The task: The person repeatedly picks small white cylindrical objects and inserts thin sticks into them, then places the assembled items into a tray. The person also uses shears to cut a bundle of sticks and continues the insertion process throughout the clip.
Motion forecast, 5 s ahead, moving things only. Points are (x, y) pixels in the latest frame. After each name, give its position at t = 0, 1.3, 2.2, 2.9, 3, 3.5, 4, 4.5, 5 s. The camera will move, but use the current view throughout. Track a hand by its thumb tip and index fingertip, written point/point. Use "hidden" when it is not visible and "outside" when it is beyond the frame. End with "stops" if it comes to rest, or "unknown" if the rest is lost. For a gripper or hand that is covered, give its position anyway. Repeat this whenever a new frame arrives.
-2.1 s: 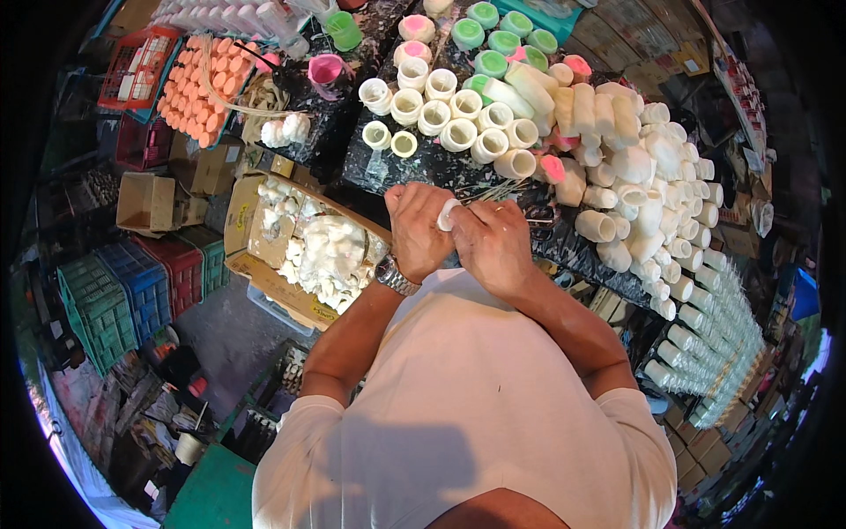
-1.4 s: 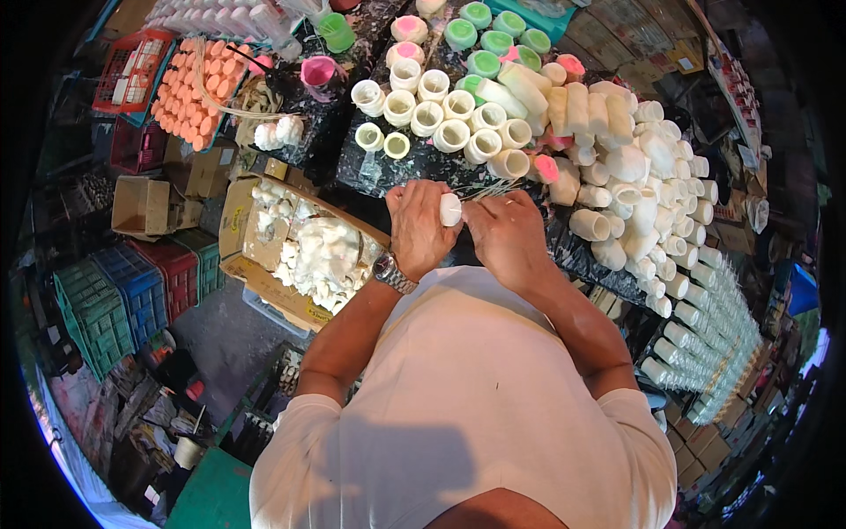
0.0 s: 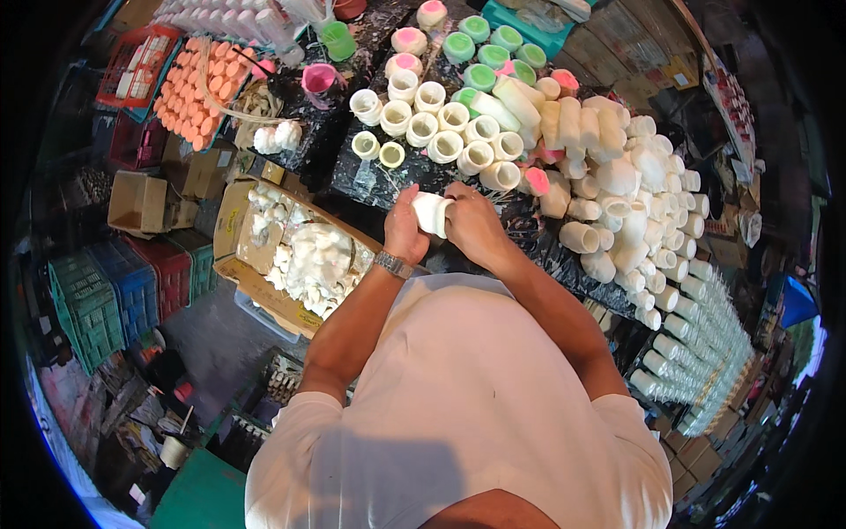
white cylindrical mold: (431, 213) (359, 188) (357, 169) stops
white cylindrical mold: (517, 103) (517, 103) (519, 100) (462, 196) (439, 184) (429, 189) (424, 199) (434, 210) (448, 208)
thin wick stick: hidden hidden hidden hidden hidden hidden (458, 208) (498, 182) (504, 168)
left hand: (409, 185)/(424, 188) (363, 192)/(360, 183) (367, 203)/(348, 185) (458, 202)/(461, 177) (452, 197)/(448, 178) (443, 200)/(435, 182) (444, 214)/(433, 191) (452, 219)/(449, 201) (461, 225)/(460, 203)
right hand: (449, 217)/(447, 213) (373, 204)/(369, 174) (524, 121)/(534, 107) (466, 213)/(474, 180) (487, 222)/(492, 201) (483, 210)/(481, 207) (481, 214)/(477, 210) (499, 182)/(494, 182) (527, 158)/(522, 157)

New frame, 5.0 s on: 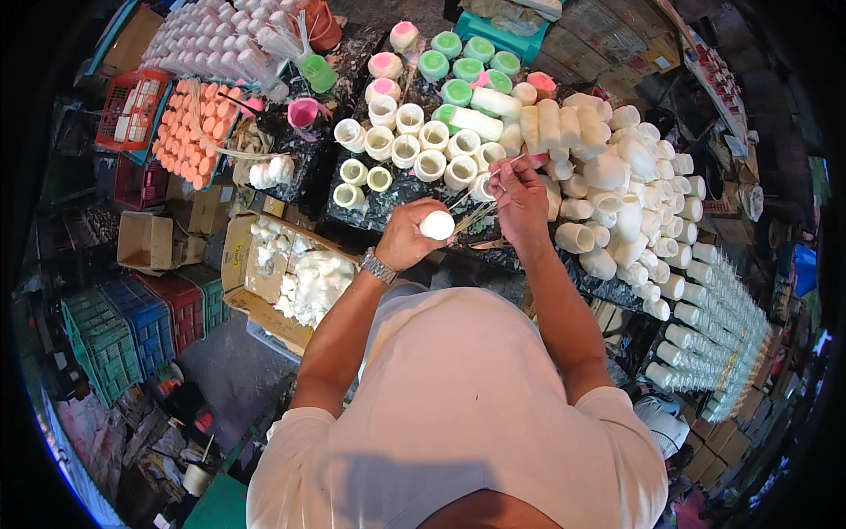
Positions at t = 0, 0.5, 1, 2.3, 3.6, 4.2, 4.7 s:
white cylindrical mold: (436, 225) (429, 215) (431, 218) (436, 218) (449, 219) (440, 230) (436, 191)
thin wick stick: (485, 180) (451, 206) (476, 208) hidden hidden hidden hidden
left hand: (451, 240)/(448, 219) (440, 220)/(440, 204) (432, 218)/(435, 204) (440, 219)/(439, 201) (447, 224)/(450, 202) (451, 197)/(442, 198) (421, 163)/(446, 164)
right hand: (506, 167)/(501, 166) (465, 214)/(463, 209) (452, 229)/(454, 226) (455, 227)/(453, 220) (466, 229)/(462, 220) (487, 192)/(495, 179) (447, 203)/(446, 195)

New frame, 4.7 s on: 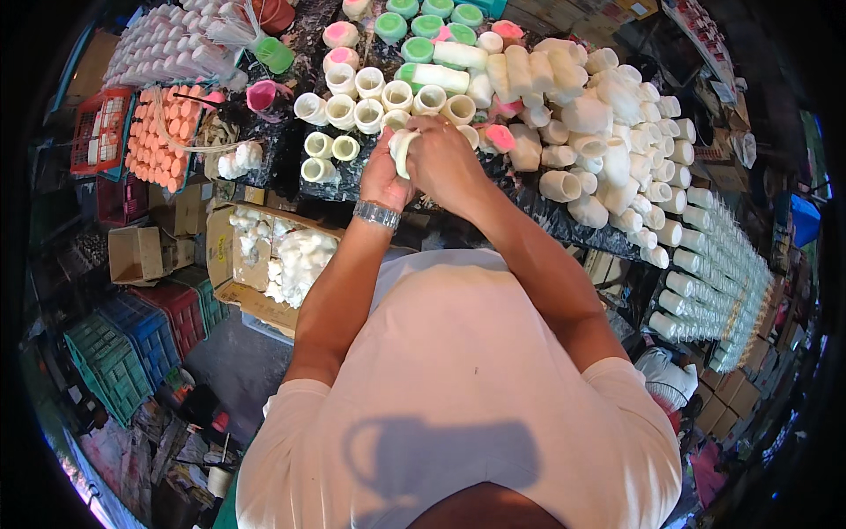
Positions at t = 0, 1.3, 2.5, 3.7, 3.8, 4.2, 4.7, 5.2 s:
white cylindrical mold: (402, 151) (421, 165) (371, 194) (338, 174) stops
thin wick stick: hidden hidden hidden hidden hidden hidden (481, 159) (517, 174)
left hand: (386, 125)/(412, 122) (405, 164)/(406, 151) (359, 192)/(360, 191) (379, 210)/(366, 200) (393, 211)/(382, 196) (402, 207)/(399, 207) (412, 108)/(410, 101) (433, 80)/(432, 63)
right hand: (414, 161)/(413, 153) (448, 172)/(438, 154) (382, 204)/(393, 178) (429, 183)/(424, 180) (426, 185)/(419, 181) (419, 194)/(415, 190) (490, 172)/(486, 161) (523, 176)/(517, 177)

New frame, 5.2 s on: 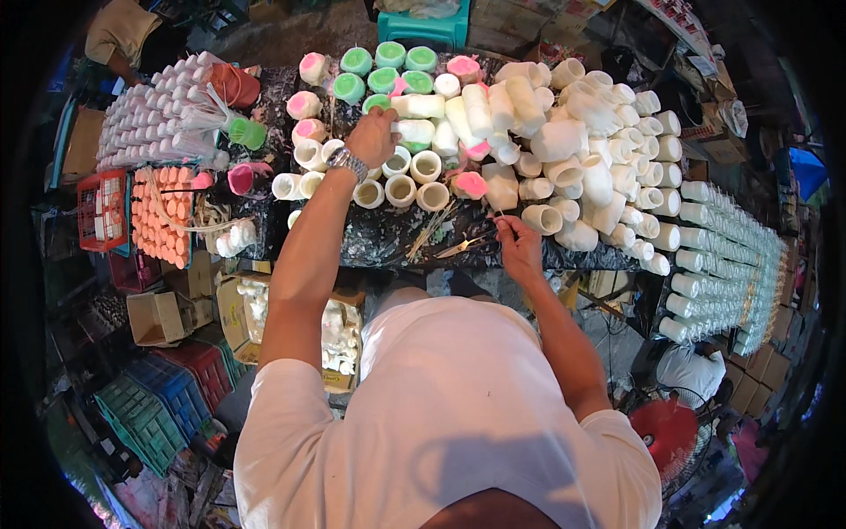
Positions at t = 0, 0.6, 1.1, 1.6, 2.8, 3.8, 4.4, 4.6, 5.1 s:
white cylindrical mold: (411, 131) (394, 247) (378, 267) (385, 270) (385, 268) (387, 260) (377, 251) (369, 248) (368, 238)
thin wick stick: (493, 218) (432, 222) (391, 272) (392, 278) hidden hidden hidden hidden hidden
left hand: (397, 138)/(392, 120) (421, 247)/(394, 221) (383, 261)/(373, 247) (382, 268)/(373, 250) (383, 267)/(372, 251) (386, 263)/(378, 244) (388, 248)/(365, 241) (337, 212)/(350, 219) (346, 208)/(365, 205)
right hand: (498, 219)/(494, 220) (435, 232)/(424, 223) (413, 283)/(397, 272) (412, 289)/(412, 285) (402, 286)/(392, 277) (404, 273)/(400, 267) (395, 249)/(384, 233) (411, 226)/(414, 209) (382, 250)/(380, 246)

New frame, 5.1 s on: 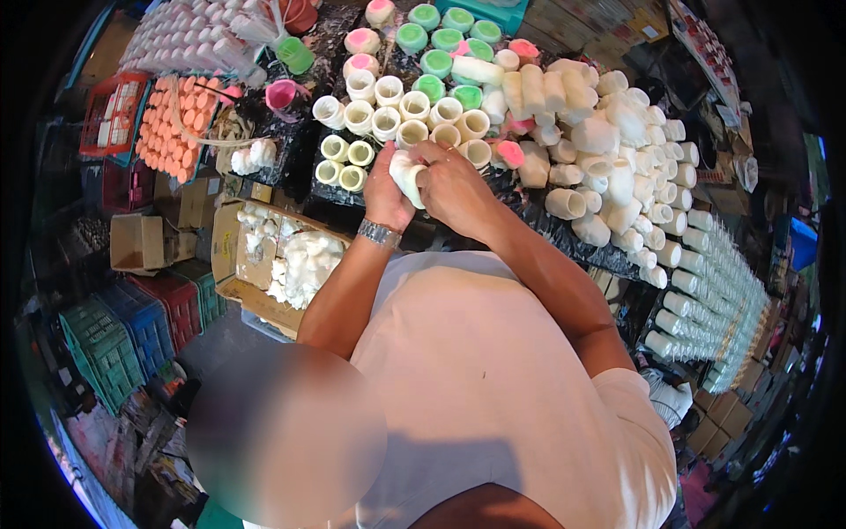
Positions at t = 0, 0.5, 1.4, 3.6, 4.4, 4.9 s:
white cylindrical mold: (407, 177) (420, 207) (428, 226) (386, 158) stops
white cylindrical mold: (477, 71) (477, 71) (477, 71) (470, 62) (408, 221) (414, 232)
left hand: (390, 144)/(410, 146) (402, 175)/(419, 178) (415, 201)/(445, 206) (413, 211)/(414, 205) (407, 202)/(404, 201) (429, 225)/(416, 214)
right hand: (426, 187)/(423, 184) (433, 216)/(435, 212) (443, 230)/(433, 222) (496, 73)/(492, 61) (458, 203)/(455, 201) (455, 196)/(453, 194)

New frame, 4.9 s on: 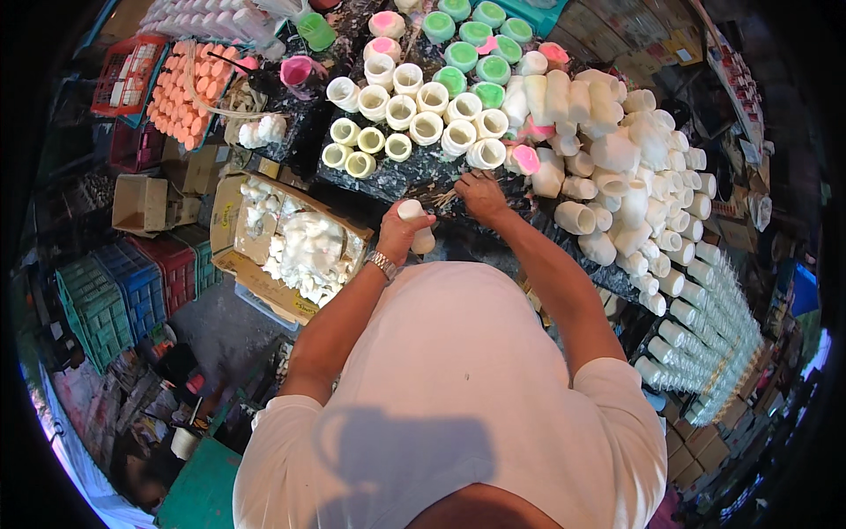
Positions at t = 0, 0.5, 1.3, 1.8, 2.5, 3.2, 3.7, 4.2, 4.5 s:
white cylindrical mold: (416, 226) (423, 213) (428, 213) (432, 214) (429, 209) (423, 215) (415, 194) (428, 199) (426, 203)
thin wick stick: hidden (469, 201) (498, 210) (497, 216) hidden hidden hidden hidden hidden
left hand: (433, 219)/(421, 206) (436, 216)/(439, 202) (434, 218)/(438, 199) (438, 218)/(437, 192) (432, 218)/(433, 187) (412, 172)/(416, 172) (398, 162)/(423, 163) (405, 176)/(409, 173) (412, 184)/(409, 182)
right hand: (464, 193)/(462, 191) (483, 204)/(480, 199) (453, 226)/(451, 218) (456, 227)/(448, 215) (457, 222)/(452, 213) (478, 178)/(482, 158) (431, 203)/(434, 197) (461, 218)/(453, 209) (464, 223)/(464, 224)

